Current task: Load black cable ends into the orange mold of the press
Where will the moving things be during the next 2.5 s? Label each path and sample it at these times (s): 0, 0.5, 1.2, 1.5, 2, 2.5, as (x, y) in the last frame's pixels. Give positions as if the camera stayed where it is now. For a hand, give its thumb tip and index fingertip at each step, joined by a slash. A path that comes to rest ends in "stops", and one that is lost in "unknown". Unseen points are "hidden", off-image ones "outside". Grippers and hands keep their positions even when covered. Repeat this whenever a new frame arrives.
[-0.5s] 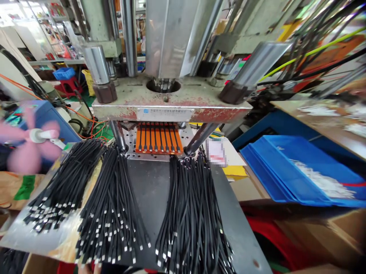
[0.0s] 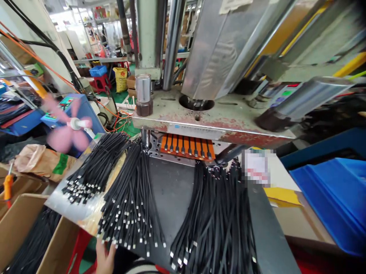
left hand: (113, 238)/(112, 228) (110, 191)/(110, 187) (132, 154)/(127, 153) (138, 154)/(138, 152) (162, 191)/(157, 193) (192, 173)/(192, 175)

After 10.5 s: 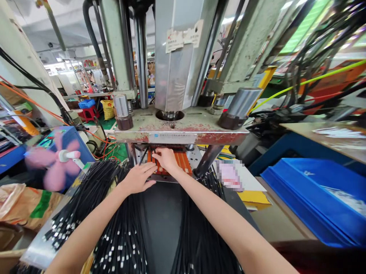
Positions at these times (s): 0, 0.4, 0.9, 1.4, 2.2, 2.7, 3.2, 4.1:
black cable with metal plugs: (146, 155) (149, 163) (155, 161) stops
black cable with metal plugs: hidden hidden hidden (168, 183) (166, 156) (164, 156) (162, 163) (166, 161)
left hand: (154, 181)/(157, 168) (159, 148)/(160, 148) (147, 180)/(143, 179) (155, 173)/(156, 176) (170, 141)/(177, 138) (163, 180)/(167, 168) (166, 148)/(166, 145) (144, 177)/(143, 177)
right hand: (153, 154)/(153, 155) (156, 158)/(159, 158) (197, 187)/(207, 194) (174, 187)/(174, 189) (161, 165)/(164, 170) (164, 155)/(163, 154) (166, 160)/(169, 158) (185, 189)/(181, 187)

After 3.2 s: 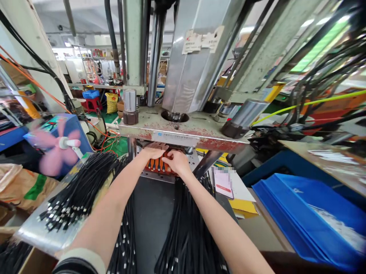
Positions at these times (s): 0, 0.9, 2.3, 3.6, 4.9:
black cable with metal plugs: (162, 161) (168, 157) stops
black cable with metal plugs: hidden (177, 184) (180, 153) (178, 157) (178, 157)
left hand: (167, 147)/(167, 145) (142, 173)/(141, 172) (191, 149)/(189, 137) (154, 158)/(155, 154) unknown
right hand: (165, 159)/(168, 157) (181, 188)/(177, 186) (174, 156)/(175, 163) (191, 176)/(193, 178) unknown

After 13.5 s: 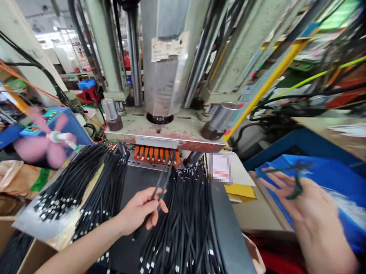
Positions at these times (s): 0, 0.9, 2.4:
black cable with metal plugs: (162, 183) (158, 189) (164, 192)
green-handled cutting pliers: (296, 179) (170, 207) (171, 211)
left hand: (163, 201)/(166, 195) (158, 208)/(157, 219) (159, 207)/(154, 218)
right hand: (290, 167)/(277, 179) (189, 214)/(177, 190) (193, 225)/(182, 196)

